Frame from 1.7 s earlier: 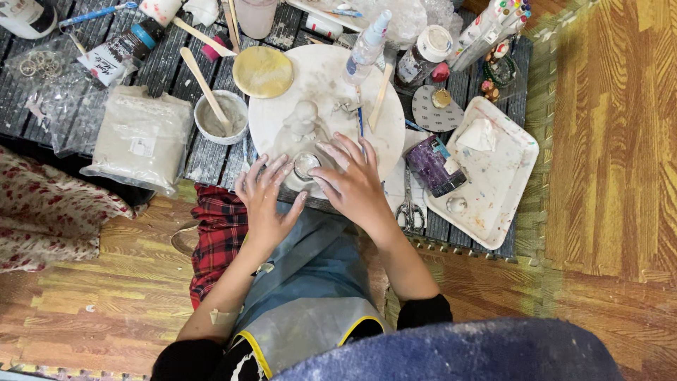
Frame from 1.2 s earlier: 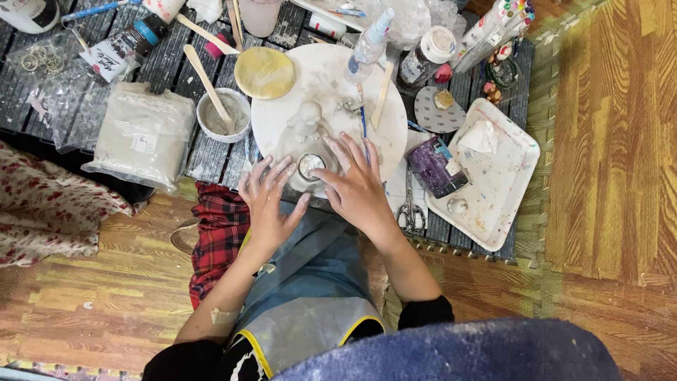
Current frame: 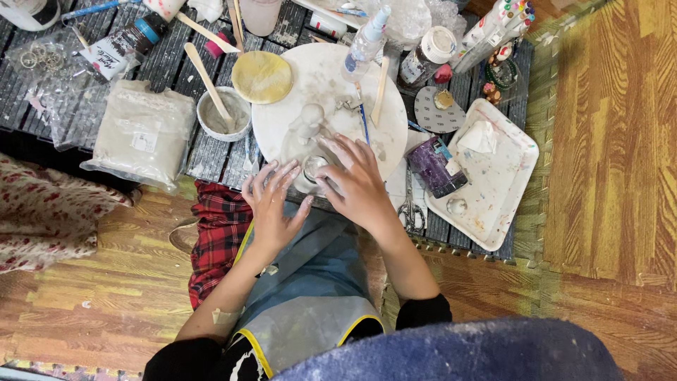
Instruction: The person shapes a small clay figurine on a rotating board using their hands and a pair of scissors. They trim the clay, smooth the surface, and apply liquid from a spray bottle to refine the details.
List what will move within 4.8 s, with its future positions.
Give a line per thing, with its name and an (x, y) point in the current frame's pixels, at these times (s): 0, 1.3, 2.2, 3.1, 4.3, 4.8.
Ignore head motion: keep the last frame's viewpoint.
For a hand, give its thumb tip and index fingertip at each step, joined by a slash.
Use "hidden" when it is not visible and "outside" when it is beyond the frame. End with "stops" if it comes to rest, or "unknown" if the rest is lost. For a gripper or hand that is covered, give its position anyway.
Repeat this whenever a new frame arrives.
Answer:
ornate metal scissors: (409, 206) (420, 206) (409, 226) (394, 192) stops
round white rotating board: (329, 119) (339, 118) (345, 119) (338, 117) stops
clay figurine on a base with a cup: (308, 147) (392, 156) stops
small round metal tin: (315, 167) (424, 83) stops
left hand: (311, 199)/(296, 168) (314, 195)/(298, 155) (312, 200)/(310, 178) (317, 210)/(328, 193) stops
right hand: (319, 182)/(324, 175) (414, 218)/(429, 203) (402, 250)/(416, 212) (408, 219)/(410, 189) (404, 225)/(406, 197) (408, 223)/(411, 196)

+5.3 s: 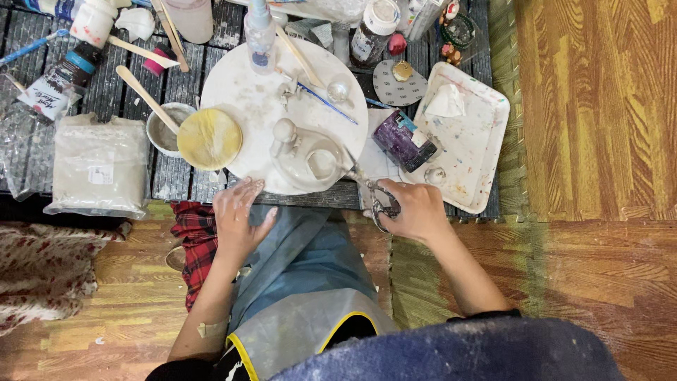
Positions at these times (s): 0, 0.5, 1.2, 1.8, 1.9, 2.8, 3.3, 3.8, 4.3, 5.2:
ornate metal scissors: (367, 184) (379, 169) (377, 160) (383, 167) (389, 173) (358, 175) (362, 174) (344, 178) (331, 179) (332, 172)
clay figurine on a base with a cup: (306, 155) (306, 155) (306, 155) (306, 155) (306, 155) (306, 155) (306, 155) (306, 155) (266, 157) (260, 156)
left hand: (276, 208)/(261, 186) (326, 221)/(325, 193) (326, 217)/(328, 196) (303, 217)/(305, 200) (296, 215)/(298, 199) (286, 217)/(284, 207) (270, 210)/(266, 200) (286, 205)/(267, 175) (288, 199)/(265, 163) (286, 198)/(259, 163)
right hand: (383, 214)/(381, 182) (382, 195)/(392, 170) (383, 184)/(387, 160) (393, 191)/(395, 166) (395, 192)/(399, 164) (371, 202)/(367, 175) (382, 200)/(376, 175) (361, 206)/(355, 174) (347, 203)/(340, 176) (353, 195)/(344, 165)

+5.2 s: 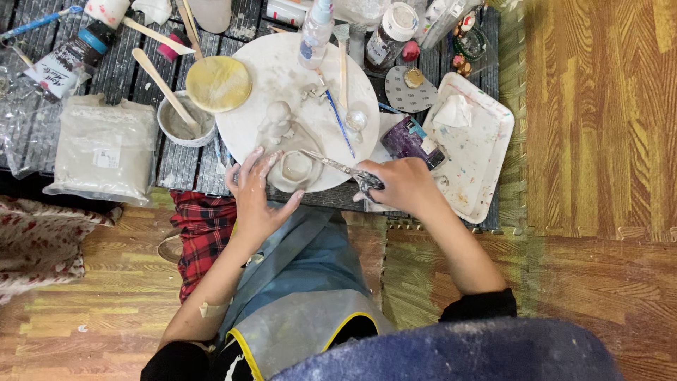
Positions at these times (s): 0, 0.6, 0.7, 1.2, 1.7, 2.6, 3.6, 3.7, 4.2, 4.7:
ornate metal scissors: (347, 170) (331, 159) (330, 160) (326, 163) (325, 163) (355, 159) (383, 172) (369, 178) (372, 170) (368, 184)
clay figurine on a base with a cup: (289, 147) (269, 148) (266, 149) (264, 149) (265, 149) (271, 150) (338, 146) stops
left hand: (300, 192)/(277, 155) (296, 185)/(262, 149) (294, 183)/(258, 148) (288, 184)/(255, 148) (287, 187)/(254, 149) (291, 191)/(260, 153) (247, 97)/(241, 92) (270, 73)/(267, 63) (236, 127)/(231, 109) (305, 208)/(306, 189)
right hand: (366, 195)/(359, 164) (344, 187)/(341, 156) (347, 186)/(343, 157) (356, 181)/(337, 158) (358, 178)/(336, 158) (372, 171)/(361, 152) (391, 191)/(393, 173) (383, 195)/(381, 178) (354, 179)/(368, 165) (371, 210)/(378, 180)

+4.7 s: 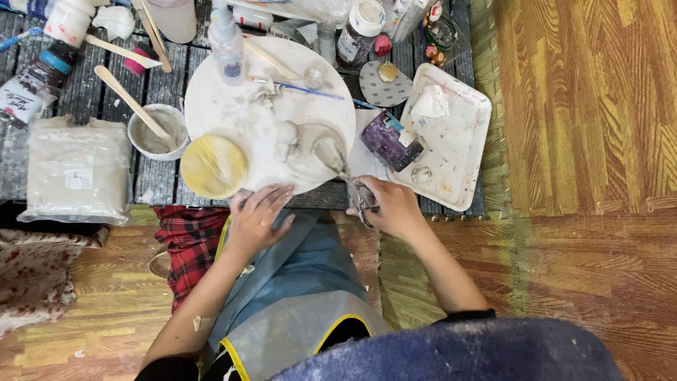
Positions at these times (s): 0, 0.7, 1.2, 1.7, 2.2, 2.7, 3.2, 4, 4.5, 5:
ornate metal scissors: (351, 184) (353, 179) (352, 179) (351, 179) (352, 181) (351, 181) (346, 177) (368, 168) (322, 159) (321, 158)
clay figurine on a base with a cup: (310, 149) (310, 149) (310, 149) (310, 149) (310, 149) (310, 149) (310, 149) (310, 149) (260, 153) (261, 152)
left hand: (290, 213)/(288, 194) (303, 213)/(299, 195) (303, 212)/(300, 194) (303, 212)/(299, 194) (302, 212)/(298, 195) (303, 211)/(298, 195) (302, 212)/(298, 195) (273, 207)/(263, 187) (277, 190)/(254, 160) (264, 179)/(254, 150)
right hand: (356, 210)/(361, 179) (371, 207)/(370, 176) (371, 207)/(369, 178) (372, 207)/(369, 178) (374, 207)/(370, 180) (362, 211)/(369, 181) (364, 205)/(369, 183) (381, 191)/(381, 166) (317, 179)/(318, 161) (312, 180)/(318, 163)

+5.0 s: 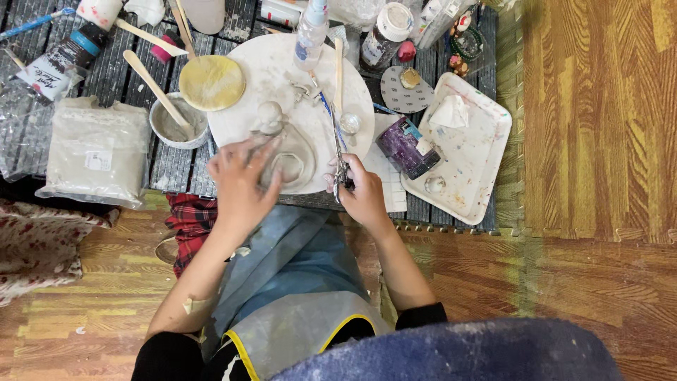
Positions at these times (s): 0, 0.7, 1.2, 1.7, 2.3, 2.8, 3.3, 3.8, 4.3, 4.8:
ornate metal scissors: (340, 157) (340, 157) (340, 157) (340, 157) (340, 157) (345, 159) (329, 202) (352, 180) (354, 180) (351, 203)
clay figurine on a base with a cup: (281, 146) (283, 146) (283, 145) (285, 144) (288, 143) (291, 145) (264, 166) stops
left hand: (282, 173)/(275, 144) (280, 165)/(271, 151) (290, 162)/(280, 152) (297, 166)/(295, 153) (299, 179)/(307, 166) (301, 203)/(303, 174) (283, 199)/(274, 179) (299, 212)/(298, 193) (299, 213)/(301, 192) (285, 203)/(275, 178)
right hand: (329, 178)/(336, 161) (329, 179)/(335, 163) (330, 177)/(336, 162) (333, 179)/(337, 161) (331, 177)/(336, 161) (334, 179)/(337, 162) (323, 232)/(337, 196) (361, 214)/(366, 181) (372, 214)/(374, 185) (366, 228)/(369, 199)

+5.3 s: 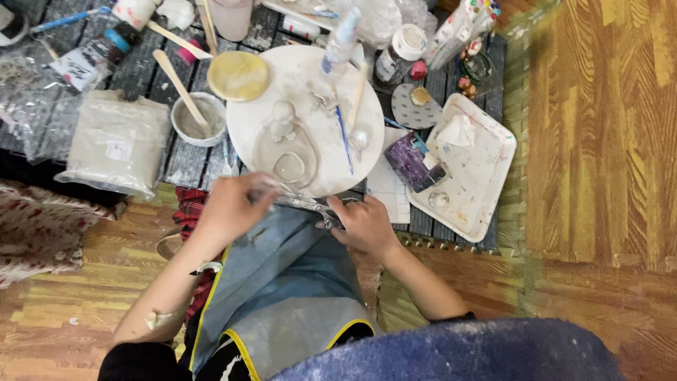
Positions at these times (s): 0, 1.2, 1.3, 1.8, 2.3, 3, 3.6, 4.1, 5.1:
ornate metal scissors: (313, 205) (339, 195) (345, 193) (351, 195) (344, 194) (367, 188) (366, 188) (367, 189) (387, 178)
left hand: (275, 190)/(273, 183) (332, 89)/(330, 87) (329, 94)/(325, 91) (290, 116)/(289, 89) (278, 192)/(272, 171) (321, 216)/(327, 202) (320, 219)/(328, 205) (320, 219)/(327, 205) (303, 206)/(298, 187)
right hand: (334, 228)/(330, 199) (334, 217)/(349, 191) (339, 216)/(352, 190) (344, 224)/(360, 188) (350, 226)/(356, 189) (379, 223)/(386, 191) (379, 222)/(386, 194) (380, 223)/(386, 193) (390, 200)/(400, 173)

